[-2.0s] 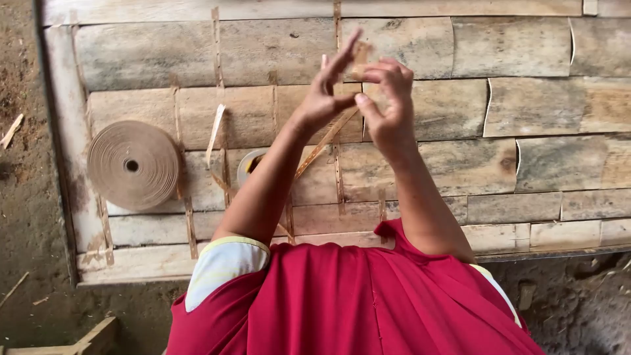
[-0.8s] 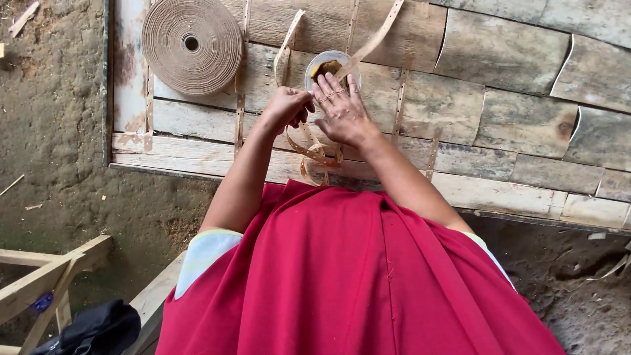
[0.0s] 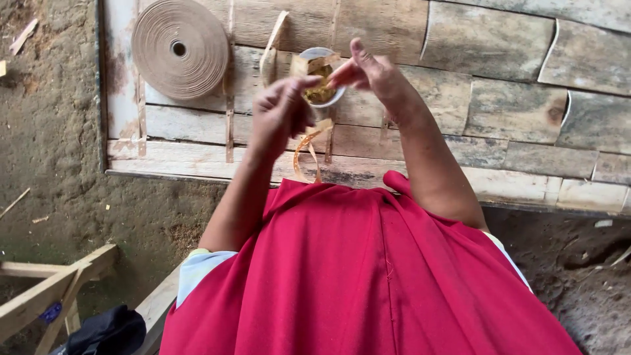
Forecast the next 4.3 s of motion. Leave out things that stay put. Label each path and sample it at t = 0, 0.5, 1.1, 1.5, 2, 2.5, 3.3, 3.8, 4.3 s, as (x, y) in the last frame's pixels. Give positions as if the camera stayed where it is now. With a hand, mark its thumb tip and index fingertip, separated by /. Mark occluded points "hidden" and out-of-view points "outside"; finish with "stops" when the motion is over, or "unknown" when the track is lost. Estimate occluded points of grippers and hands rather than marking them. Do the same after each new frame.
long perforated brown paper tape strip: (311, 136) (408, 56) (439, 70) (429, 70) (424, 77) stops
left hand: (297, 82)/(318, 81) (406, 60)/(420, 60) outside outside outside outside (432, 12)/outside (437, 11)/outside (434, 31)/(440, 10)
right hand: (358, 45)/(333, 84) (445, 67)/(447, 62) (443, 83)/(437, 94) (432, 84)/(428, 92) (426, 85)/(423, 91) (425, 83)/(422, 92) stops

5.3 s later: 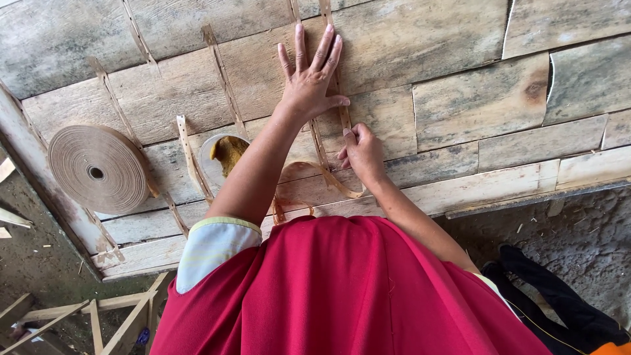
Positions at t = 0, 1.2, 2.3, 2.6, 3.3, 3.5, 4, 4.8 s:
long perforated brown paper tape strip: (335, 183) (324, 138) (325, 135) (323, 140) (320, 167) (319, 172) (290, 231) (221, 212)
left hand: (351, 106)/(340, 39) (340, 86)/(323, 36) (332, 90)/(326, 39) (354, 110)/(330, 40) (346, 130)/(339, 44) (350, 99)/(337, 36) (316, 195)/(332, 186) (207, 195)/(214, 207)
right hand: (344, 131)/(345, 141) (324, 32)/(357, 9) (319, 19)/outside (347, 53)/(358, 31) (336, 119)/(366, 69) (350, 115)/(365, 94) (313, 195)/(309, 186) (261, 165)/(233, 163)

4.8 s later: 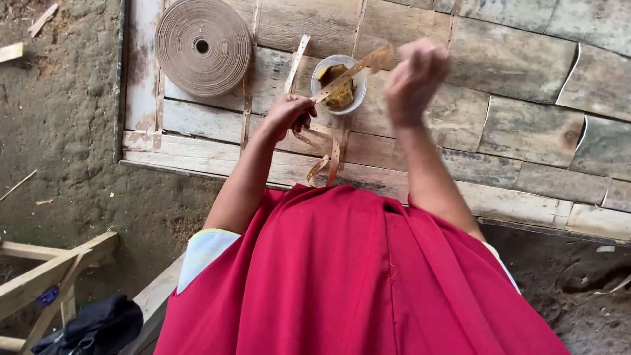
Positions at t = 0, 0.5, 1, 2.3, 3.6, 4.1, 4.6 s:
long perforated brown paper tape strip: (317, 123) (313, 133) (320, 85) (466, 195) (454, 185) stops
left hand: (315, 102)/(315, 115) (303, 94)/(305, 108) (283, 86)/(292, 104) (497, 125)/(496, 122) (501, 86)/(504, 85) (493, 92)/(501, 72) (503, 108)/(511, 95)
right hand: (423, 63)/(411, 47) (315, 126)/(318, 93) (408, 81)/(406, 53) (502, 161)/(498, 167) (475, 154)/(477, 159) (475, 153)/(475, 157) (475, 153)/(472, 155)

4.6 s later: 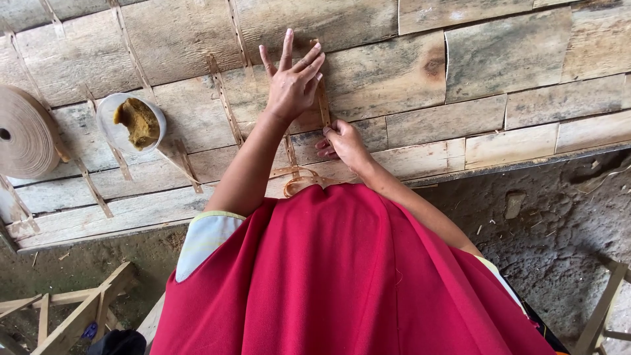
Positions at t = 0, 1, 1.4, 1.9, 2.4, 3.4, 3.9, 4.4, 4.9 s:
long perforated brown paper tape strip: (304, 174) (301, 176) (301, 176) (301, 178) (302, 180) (305, 156) stops
left hand: (322, 75)/(325, 55) (330, 107)/(323, 54) (328, 106)/(327, 82) (333, 122)/(327, 83) (336, 142)/(328, 82) (318, 121)/(320, 77) (339, 138)/(319, 78) stops
right hand: (324, 129)/(323, 132) (321, 131)/(321, 142) (322, 132)/(323, 142) (327, 141)/(326, 151) (329, 146)/(324, 155) (312, 62)/(344, 27) (302, 47)/(340, 17) (309, 30)/(343, 15) (305, 50)/(337, 21)

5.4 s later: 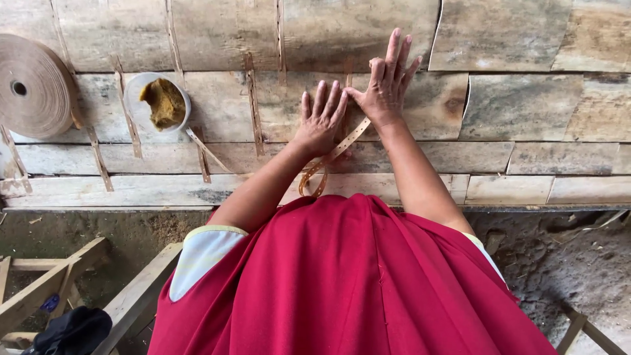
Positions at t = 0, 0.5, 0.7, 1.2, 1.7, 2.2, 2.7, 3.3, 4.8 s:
long perforated brown paper tape strip: (320, 166) (316, 173) (316, 174) (316, 196) (245, 171) (161, 205) (160, 191) (155, 220) (358, 212)
left hand: (350, 141)/(345, 94) (348, 160)/(352, 99) (341, 166)/(353, 102) (356, 161)/(360, 119) (245, 173)/(254, 178) (126, 138)/(140, 150) (103, 137)/(118, 144) (136, 182)/(143, 152) (401, 129)/(398, 124)
right hand: (341, 90)/(373, 59) (341, 137)/(368, 106) (340, 152)/(366, 117) (364, 147)/(367, 140) (311, 112)/(303, 101) (155, 92)/(138, 86) (159, 149)/(144, 114) (94, 154)/(101, 141) (398, 190)/(398, 198)

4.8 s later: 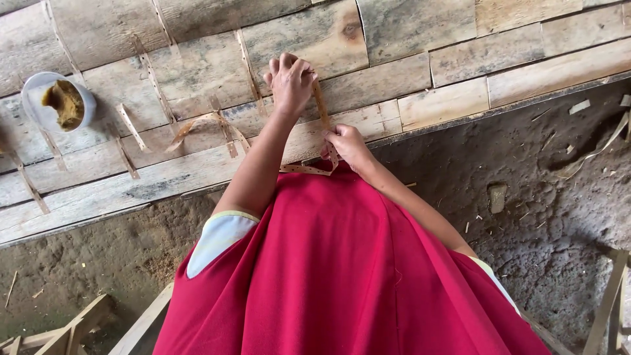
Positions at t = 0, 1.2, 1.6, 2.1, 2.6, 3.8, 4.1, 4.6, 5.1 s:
long perforated brown paper tape strip: (296, 169) (302, 170) (302, 169) (299, 167) (298, 168) (260, 127) (255, 124) (258, 125) (253, 122)
left hand: (313, 75)/(308, 70) (317, 93)/(316, 75) (322, 104)/(315, 77) (329, 123)/(316, 76) (330, 127)/(315, 77) (311, 120)/(306, 73) (305, 117)/(306, 72) (307, 118)/(308, 73) (332, 126)/(313, 73)
right hand: (323, 131)/(326, 140) (322, 132)/(323, 139) (321, 130)/(325, 140) (322, 129)/(325, 139) (326, 131)/(328, 137) (339, 83)/(346, 55) (303, 69)/(340, 42) (317, 100)/(333, 62) (316, 115)/(328, 78)

